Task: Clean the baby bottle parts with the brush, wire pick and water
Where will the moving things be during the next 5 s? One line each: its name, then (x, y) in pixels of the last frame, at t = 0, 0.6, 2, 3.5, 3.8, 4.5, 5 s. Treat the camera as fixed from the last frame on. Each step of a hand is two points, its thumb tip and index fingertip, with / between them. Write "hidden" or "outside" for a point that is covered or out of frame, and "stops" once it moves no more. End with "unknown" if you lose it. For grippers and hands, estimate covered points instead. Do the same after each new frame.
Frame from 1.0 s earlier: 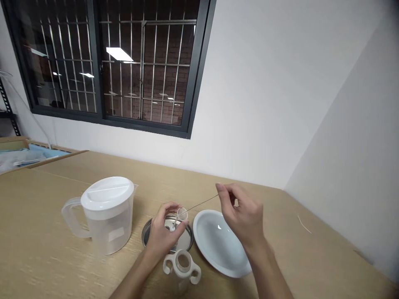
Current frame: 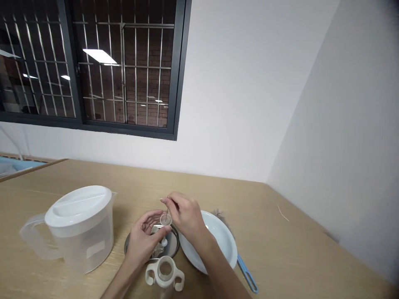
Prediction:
left hand: (168, 226)/(162, 213) (166, 224)/(164, 216) (168, 226)/(165, 216) (165, 223)/(160, 212) (166, 225)/(162, 214) (160, 219)/(159, 209) (163, 224)/(163, 213)
right hand: (166, 198)/(165, 206) (172, 195)/(174, 206) (173, 196)/(172, 206) (162, 202)/(164, 212) (166, 198)/(168, 208) (174, 193)/(174, 204) (170, 195)/(172, 208)

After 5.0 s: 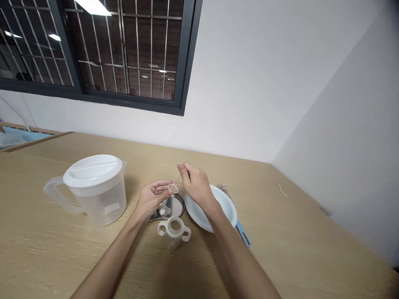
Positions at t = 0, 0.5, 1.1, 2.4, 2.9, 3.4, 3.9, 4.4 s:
right hand: (180, 166)/(182, 178) (177, 167)/(178, 179) (186, 164)/(187, 176) (181, 165)/(185, 178) (188, 161)/(191, 175) (193, 159)/(197, 174) (188, 160)/(191, 173) (188, 160)/(191, 173)

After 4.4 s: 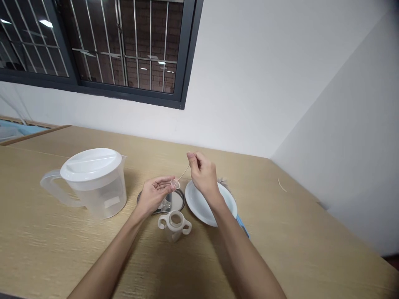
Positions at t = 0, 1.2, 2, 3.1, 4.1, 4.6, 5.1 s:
thin wire cleaning pick: (181, 177) (195, 168) (177, 179) (182, 178) (199, 169) (192, 172) (185, 174)
right hand: (190, 154)/(193, 167) (215, 146)/(215, 162) (175, 165)/(176, 175) (189, 156)/(192, 170) (221, 144)/(218, 160) (209, 147)/(209, 162) (194, 153)/(196, 167)

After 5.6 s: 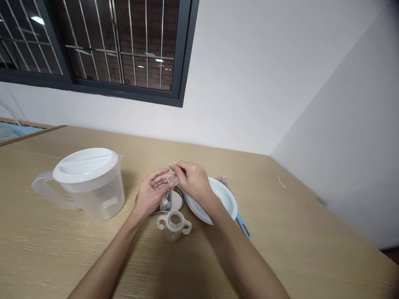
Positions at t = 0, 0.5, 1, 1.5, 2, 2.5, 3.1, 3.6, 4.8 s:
thin wire cleaning pick: (173, 177) (174, 177) (181, 175) (188, 172) (198, 166) (182, 176) (176, 178) hidden (192, 168)
left hand: (175, 185)/(170, 171) (175, 186)/(171, 176) (178, 188)/(175, 178) (179, 191)/(177, 181) (178, 191)/(173, 173) (180, 191)/(174, 175) (176, 186)/(170, 172) (174, 184)/(168, 170) (178, 191)/(175, 179)
right hand: (174, 164)/(176, 175) (175, 164)/(178, 175) (189, 153)/(193, 169) (204, 147)/(204, 160) (220, 141)/(218, 157) (188, 154)/(190, 167) (176, 162)/(178, 172) (172, 167)/(175, 176) (210, 144)/(208, 158)

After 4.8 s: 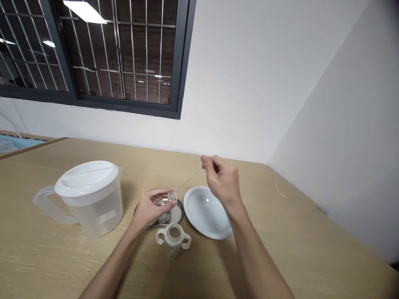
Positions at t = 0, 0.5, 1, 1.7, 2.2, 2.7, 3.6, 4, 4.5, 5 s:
clear silicone bottle nipple: (172, 197) (171, 195) (173, 196) (167, 191) (172, 195) (174, 197) (160, 200) (165, 205) hidden hidden
thin wire cleaning pick: (189, 179) (192, 178) (180, 185) (179, 185) (179, 185) (186, 182) (209, 167) (207, 169) (206, 169) (211, 166)
left hand: (176, 203)/(174, 191) (175, 202)/(169, 184) (177, 201)/(171, 186) (171, 195)/(165, 181) (175, 200)/(173, 186) (176, 202)/(176, 191) (170, 202)/(167, 193) (176, 210)/(176, 199) (165, 191)/(161, 203) (162, 190)/(162, 197)
right hand: (205, 157)/(204, 170) (210, 156)/(210, 169) (187, 165)/(189, 177) (168, 181)/(168, 190) (184, 167)/(186, 180) (200, 159)/(200, 170) (236, 148)/(231, 162) (234, 148)/(230, 163) (234, 149)/(229, 162) (229, 150)/(224, 159)

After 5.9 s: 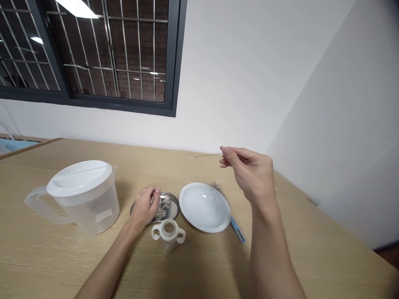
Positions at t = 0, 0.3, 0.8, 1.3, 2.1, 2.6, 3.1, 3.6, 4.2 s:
thin wire cleaning pick: (208, 155) (206, 153) (210, 161) (215, 195) (215, 200) (210, 203) stops
blue-handled bottle brush: (230, 214) (230, 214) (230, 214) (230, 214) (230, 214) (230, 214) (232, 216) (246, 201) (262, 190)
left hand: (158, 191)/(159, 195) (158, 190)/(159, 196) (158, 190)/(158, 197) (159, 192)/(158, 199) (161, 192)/(156, 204) (162, 193)/(157, 203) (162, 199)/(158, 203) (156, 240)/(158, 220) (159, 250)/(168, 222)
right hand: (225, 149)/(222, 150) (224, 150)/(222, 149) (231, 151)/(228, 151) (233, 180)/(230, 186) (234, 190)/(230, 196) (236, 194)/(232, 200) (230, 224)/(240, 226) (246, 201)/(246, 205) (264, 191)/(262, 193)

